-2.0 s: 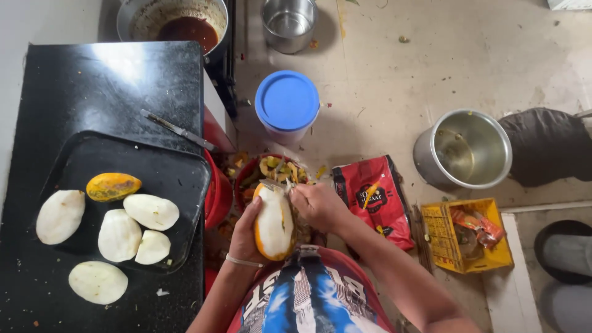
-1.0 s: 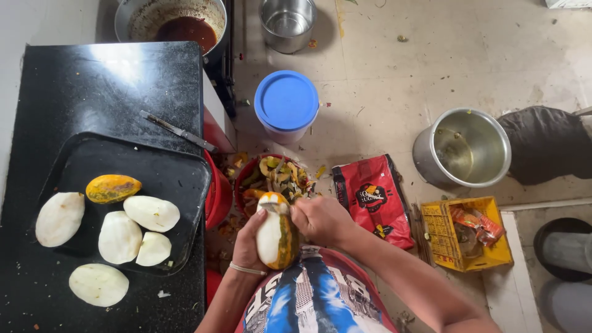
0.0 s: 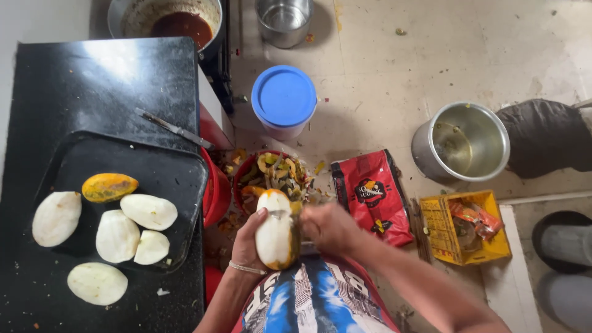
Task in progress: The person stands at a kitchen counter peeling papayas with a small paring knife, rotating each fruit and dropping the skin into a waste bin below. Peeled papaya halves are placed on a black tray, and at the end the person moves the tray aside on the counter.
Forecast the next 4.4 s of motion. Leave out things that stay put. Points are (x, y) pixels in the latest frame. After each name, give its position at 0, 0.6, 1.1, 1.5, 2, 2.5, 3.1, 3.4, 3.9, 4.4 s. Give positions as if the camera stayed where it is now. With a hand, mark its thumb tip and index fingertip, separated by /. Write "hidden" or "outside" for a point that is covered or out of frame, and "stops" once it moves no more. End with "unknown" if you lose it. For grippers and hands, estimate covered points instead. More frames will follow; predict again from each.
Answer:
large oval papaya: (277, 230) (262, 215) (277, 234) (278, 237) (274, 227) (278, 236) (270, 227) (277, 234) (271, 231) (270, 230)
green-handled peeler knife: (288, 214) (291, 220) (290, 196) (290, 220) (290, 197) (288, 212) (286, 209) (280, 194) (286, 266) (294, 222)
left hand: (263, 211)/(283, 207) (239, 200)/(264, 189) (265, 213)/(280, 203) (267, 217)/(282, 211) (255, 208)/(278, 201) (269, 214)/(282, 208) (247, 203)/(271, 197) (261, 211)/(277, 203) (252, 203)/(271, 201) (251, 207)/(264, 196)
right hand: (302, 220)/(309, 227) (307, 222)/(312, 229) (298, 198)/(304, 205) (305, 226)/(311, 230) (300, 200)/(308, 210) (300, 215)/(310, 221) (301, 212)/(308, 222) (292, 198)/(299, 207) (300, 255)/(311, 251) (306, 225)/(326, 230)

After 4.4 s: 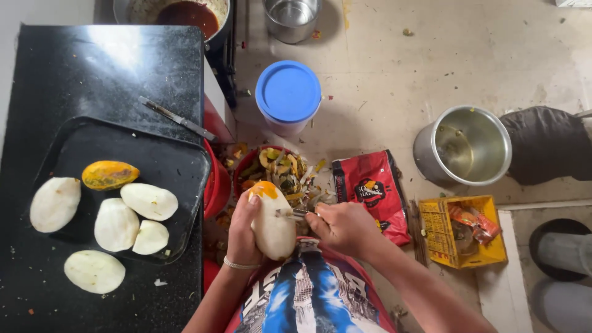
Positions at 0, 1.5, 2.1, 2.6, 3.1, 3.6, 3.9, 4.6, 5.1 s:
large oval papaya: (272, 222) (270, 207) (283, 216) (279, 225) (280, 231) (275, 230) (269, 224) (260, 206) (278, 224)
green-handled peeler knife: (296, 215) (304, 229) (309, 195) (304, 176) (294, 189) (285, 226) (278, 241) (272, 242) (286, 184)
left hand: (254, 198)/(266, 188) (257, 195)/(246, 176) (270, 194)/(276, 183) (253, 198)/(286, 198) (271, 212)/(286, 191) (261, 202)/(280, 200) (249, 198)/(269, 197) (234, 186)/(258, 184) (257, 205)/(280, 198)
right hand: (309, 218)/(328, 224) (306, 220)/(315, 245) (293, 229)/(312, 214) (313, 189)/(309, 199) (306, 195)/(307, 203) (294, 229)/(306, 232) (292, 244)/(307, 244) (282, 241)/(299, 241) (300, 191)/(297, 202)

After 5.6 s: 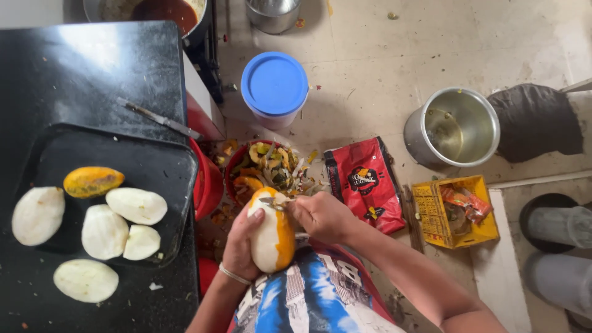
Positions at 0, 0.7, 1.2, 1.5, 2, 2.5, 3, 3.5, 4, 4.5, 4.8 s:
large oval papaya: (272, 230) (271, 221) (269, 232) (267, 221) (272, 229) (264, 223) (271, 232) (265, 230) (256, 213) (261, 216) (248, 205)
green-handled peeler knife: (280, 203) (277, 186) (276, 213) (283, 260) (277, 186) (276, 258) (277, 190) (274, 239) (276, 269) (274, 198) (265, 250)
left hand: (261, 210)/(274, 196) (251, 202)/(275, 196) (256, 211)/(272, 206) (246, 199)/(268, 195) (253, 208)/(277, 196) (251, 207)/(268, 204) (253, 211)/(276, 199) (250, 209)/(269, 202) (233, 195)/(258, 189) (240, 198)/(266, 190) (223, 186)/(245, 180)
right hand: (290, 207)/(305, 217) (289, 190)/(295, 200) (290, 218)/(302, 222) (292, 256)/(309, 252) (290, 190)/(293, 199) (291, 258)/(300, 257) (287, 192)/(293, 201) (287, 240)/(302, 242) (287, 265)/(307, 261) (283, 204)/(290, 213) (281, 246)/(299, 246)

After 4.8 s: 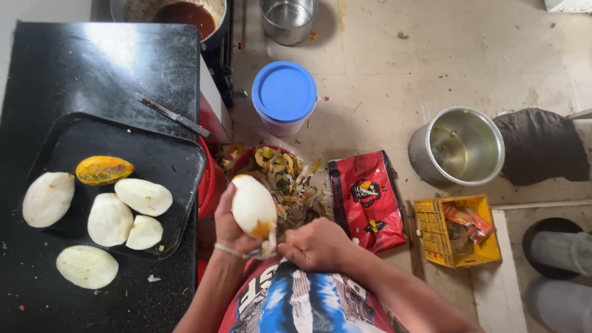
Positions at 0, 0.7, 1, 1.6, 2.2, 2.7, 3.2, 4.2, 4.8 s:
large oval papaya: (253, 206) (270, 206) (275, 207) (269, 196) (273, 192) (277, 190) stops
green-handled peeler knife: (267, 251) (287, 203) (289, 209) (292, 197) (296, 204) (304, 192) (289, 204) (307, 196) (299, 197)
left hand: (231, 185)/(252, 182) (252, 189)/(274, 180) (263, 182)/(272, 181) (244, 174)/(267, 171) (254, 172)/(269, 171) (255, 170)/(274, 169) (249, 172)/(272, 168) (252, 178)/(272, 164) (263, 169)/(275, 166)
right hand: (284, 248)/(302, 250) (283, 256)/(294, 201) (283, 251)/(306, 207) (272, 235)/(288, 194) (277, 220)/(297, 200) (282, 219)/(301, 197) (282, 211)/(303, 210) (290, 218)/(292, 203) (283, 218)/(307, 199)

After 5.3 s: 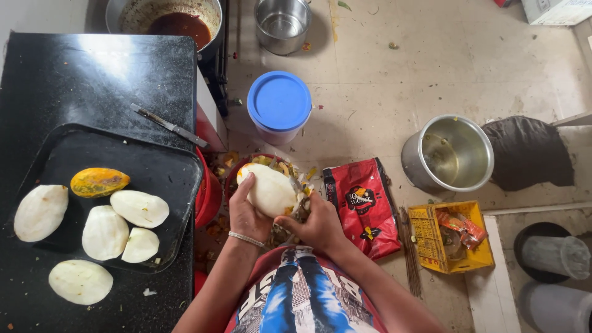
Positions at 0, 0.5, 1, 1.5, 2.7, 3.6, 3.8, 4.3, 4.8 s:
large oval papaya: (268, 190) (268, 192) (265, 190) (264, 186) (293, 231) (277, 242) (275, 242) (274, 229) (273, 240)
green-handled peeler knife: (300, 199) (284, 218) (289, 199) (299, 206) (306, 214) (285, 227) (283, 225) (297, 227) (299, 223)
left hand: (249, 174)/(262, 170) (245, 176)/(258, 175) (253, 172)/(257, 172) (251, 173)/(252, 166) (293, 257)/(292, 211) (278, 272)/(289, 235) (281, 267)/(287, 231) (287, 244)/(265, 207) (272, 269)/(280, 231)
right hand: (275, 222)/(299, 192) (285, 222)/(297, 213) (277, 217)/(302, 207) (284, 214)/(296, 213) (295, 256)/(314, 216) (293, 270)/(296, 225) (282, 269)/(297, 231) (273, 245)/(285, 228) (291, 267)/(312, 227)

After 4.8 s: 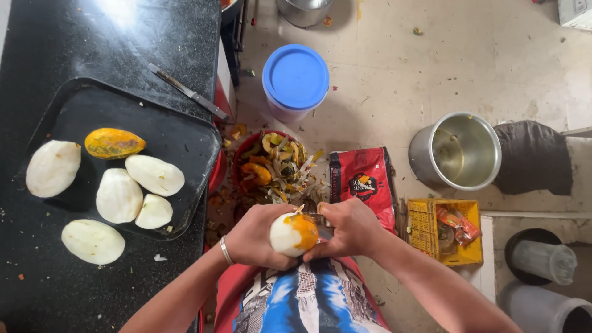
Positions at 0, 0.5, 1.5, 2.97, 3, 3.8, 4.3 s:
large oval papaya: (294, 234) (291, 226) (279, 232) (293, 242) (294, 241) (78, 180) (80, 175)
green-handled peeler knife: (319, 218) (316, 224) (323, 192) (319, 258) (320, 257) (309, 210) (304, 201)
left hand: (292, 263)/(301, 225) (301, 246)/(283, 204) (294, 256)/(287, 213) (292, 266)/(296, 227) (291, 264)/(294, 224) (103, 186)/(56, 183) (134, 154)/(150, 112)
right hand: (308, 262)/(332, 223) (291, 242)/(313, 230) (319, 200)/(324, 204) (314, 269)/(329, 252) (313, 268)/(329, 253) (297, 223)/(311, 222) (304, 219)/(303, 211)

